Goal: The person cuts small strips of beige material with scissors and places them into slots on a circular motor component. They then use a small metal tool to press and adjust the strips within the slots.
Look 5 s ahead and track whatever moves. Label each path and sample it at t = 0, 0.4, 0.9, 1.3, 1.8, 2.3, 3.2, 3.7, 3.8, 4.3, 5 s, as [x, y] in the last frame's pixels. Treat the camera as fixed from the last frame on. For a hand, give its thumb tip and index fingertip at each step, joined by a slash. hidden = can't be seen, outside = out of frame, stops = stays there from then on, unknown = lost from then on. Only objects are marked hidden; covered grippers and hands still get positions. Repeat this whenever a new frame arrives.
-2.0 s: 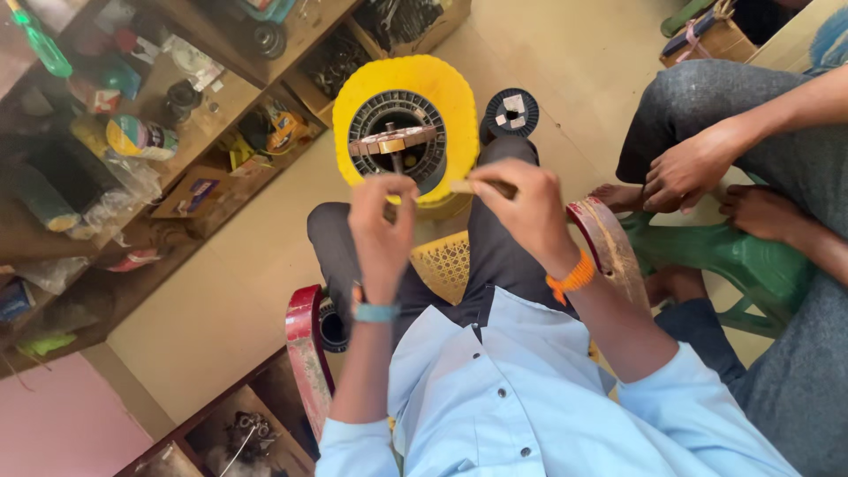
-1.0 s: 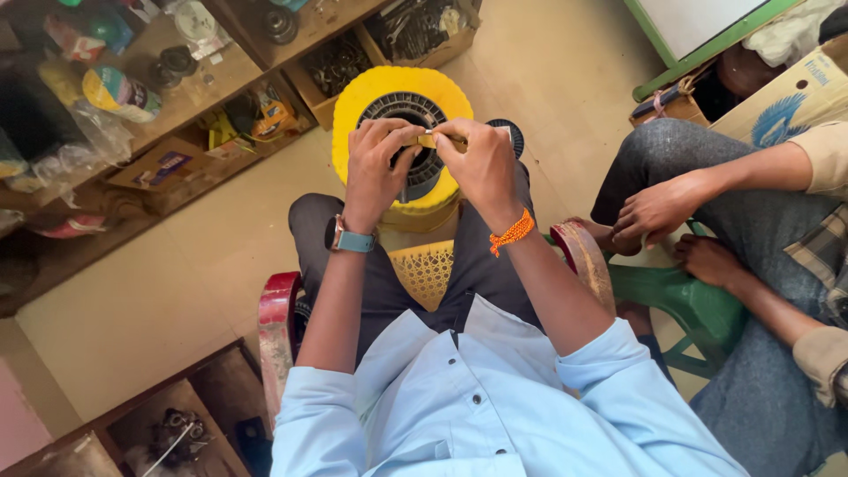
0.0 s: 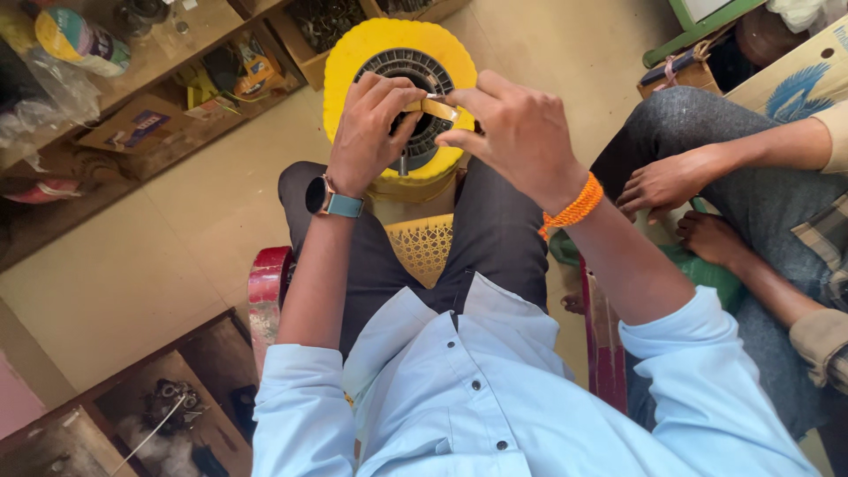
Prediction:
right hand: [444, 141]/[455, 103] [443, 124]/[458, 105] [443, 140]/[454, 108] [442, 118]/[457, 101] [447, 103]/[444, 88] [458, 102]/[453, 86] [452, 101]/[481, 79] [449, 104]/[481, 80] [446, 105]/[465, 82] [457, 114]/[453, 97] [446, 112]/[447, 97]

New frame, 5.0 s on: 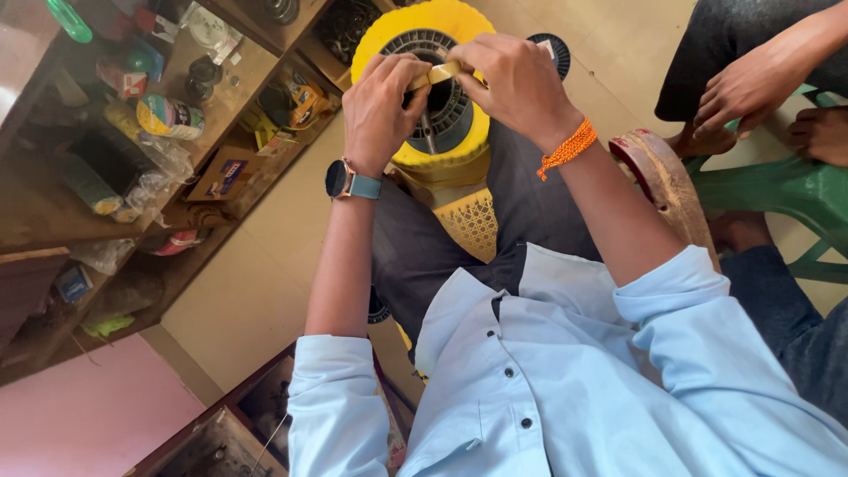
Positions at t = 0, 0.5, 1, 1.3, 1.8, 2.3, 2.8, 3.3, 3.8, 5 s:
left hand: [428, 86]/[423, 71] [420, 94]/[419, 67] [422, 111]/[423, 67] [423, 100]/[421, 57] [429, 95]/[428, 57] [437, 83]/[436, 67] [431, 82]/[431, 67] [432, 79]/[432, 63] [432, 78]/[432, 61] [410, 85]/[391, 66]
right hand: [457, 73]/[455, 57] [451, 75]/[443, 51] [447, 81]/[444, 54] [447, 80]/[446, 56] [448, 74]/[445, 47] [447, 86]/[450, 52] [443, 63]/[440, 46] [443, 66]/[439, 38] [447, 64]/[441, 40] [482, 66]/[471, 68]

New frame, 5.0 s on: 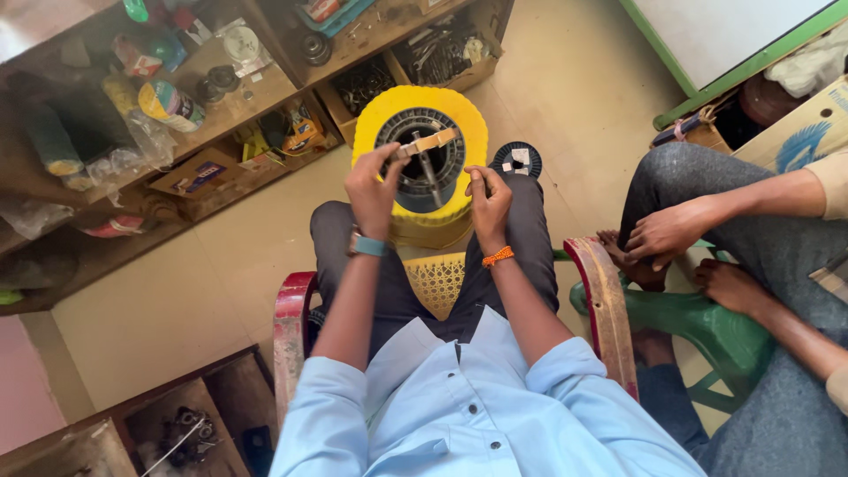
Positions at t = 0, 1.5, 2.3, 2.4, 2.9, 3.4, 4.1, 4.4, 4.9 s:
left hand: [410, 150]/[398, 131] [448, 144]/[445, 128] [451, 145]/[444, 125] [451, 144]/[444, 126] [450, 144]/[446, 126] [453, 133]/[448, 111] [324, 119]/[315, 92] [281, 134]/[316, 120] [263, 144]/[316, 147]
right hand: [471, 154]/[462, 153] [464, 151]/[460, 125] [474, 167]/[458, 114] [473, 168]/[460, 114] [471, 167]/[457, 122] [461, 165]/[455, 114] [499, 23]/[483, 10] outside outside

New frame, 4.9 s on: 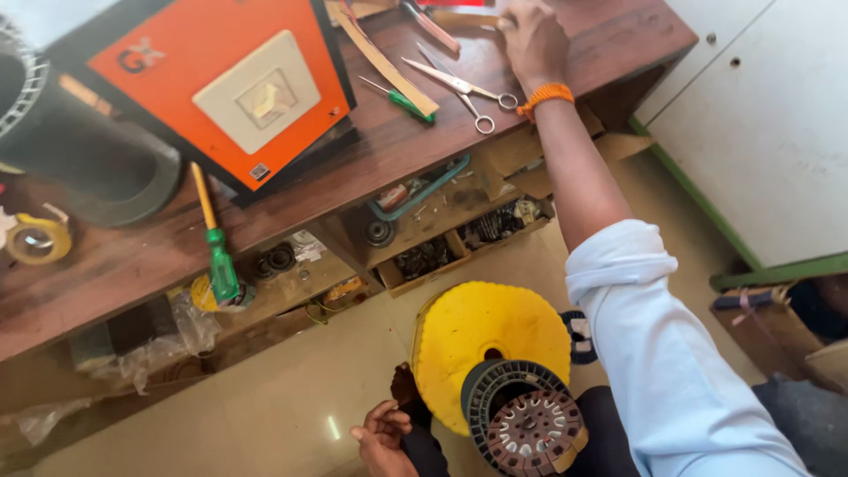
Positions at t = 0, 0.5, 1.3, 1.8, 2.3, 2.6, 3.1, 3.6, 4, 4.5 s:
beige insulation strip: [468, 20] [502, 354] [360, 413] [466, 417] outside outside outside outside outside outside
steel scissors: [466, 89] [466, 89] [566, 321] outside outside outside outside outside outside outside
left hand: [335, 404]/[390, 385] [468, 372]/[466, 339] [394, 416]/[394, 397] outside/[510, 465] outside outside outside outside outside outside
right hand: outside [502, 366]/[499, 351] unknown

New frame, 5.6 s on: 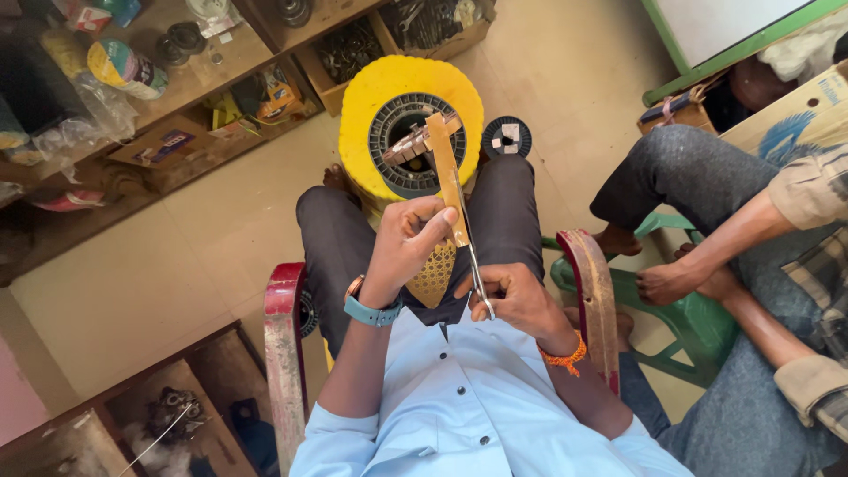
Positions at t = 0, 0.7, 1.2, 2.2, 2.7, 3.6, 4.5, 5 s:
beige insulation strip: [448, 179] [465, 212] [452, 239] [459, 237] [463, 245] [423, 212] hidden hidden
steel scissors: [474, 262] [464, 263] [470, 284] [552, 212] [525, 220] [515, 264] [538, 83] outside
left hand: [453, 211]/[450, 230] [425, 239]/[423, 253] [418, 258]/[408, 276] [476, 241]/[478, 232] [471, 243]/[474, 237] [421, 213]/[425, 200] [232, 240]/[230, 219] unknown
right hand: [468, 316]/[464, 298] [479, 340]/[446, 306] [495, 354]/[468, 327] [485, 236]/[497, 218] [489, 269]/[485, 240] [505, 317]/[499, 300] [527, 120]/[540, 117] outside

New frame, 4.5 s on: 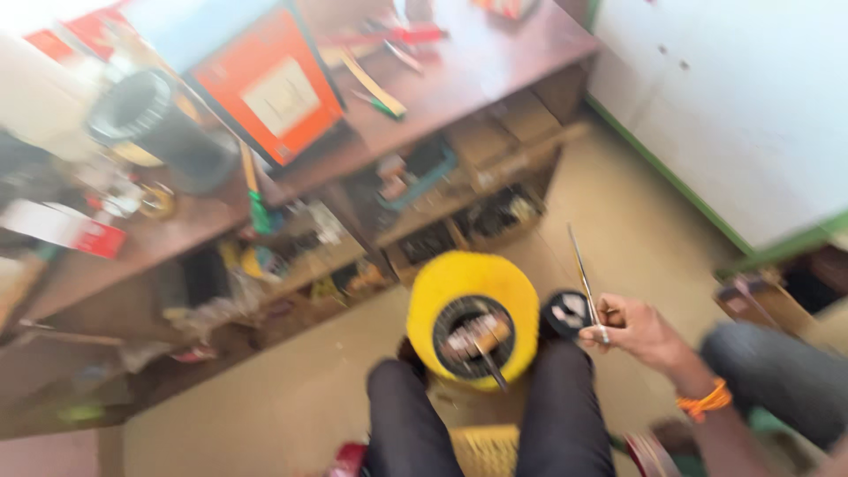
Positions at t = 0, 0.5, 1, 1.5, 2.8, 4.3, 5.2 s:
steel scissors: [588, 294] [463, 63] [475, 63] [475, 63] hidden hidden hidden
right hand: [581, 329]/[595, 325] [459, 86]/[471, 80] [573, 165]/[564, 161] [641, 337]/[639, 337] outside/[510, 475] [511, 439]/[510, 421] [480, 415]/[485, 396]

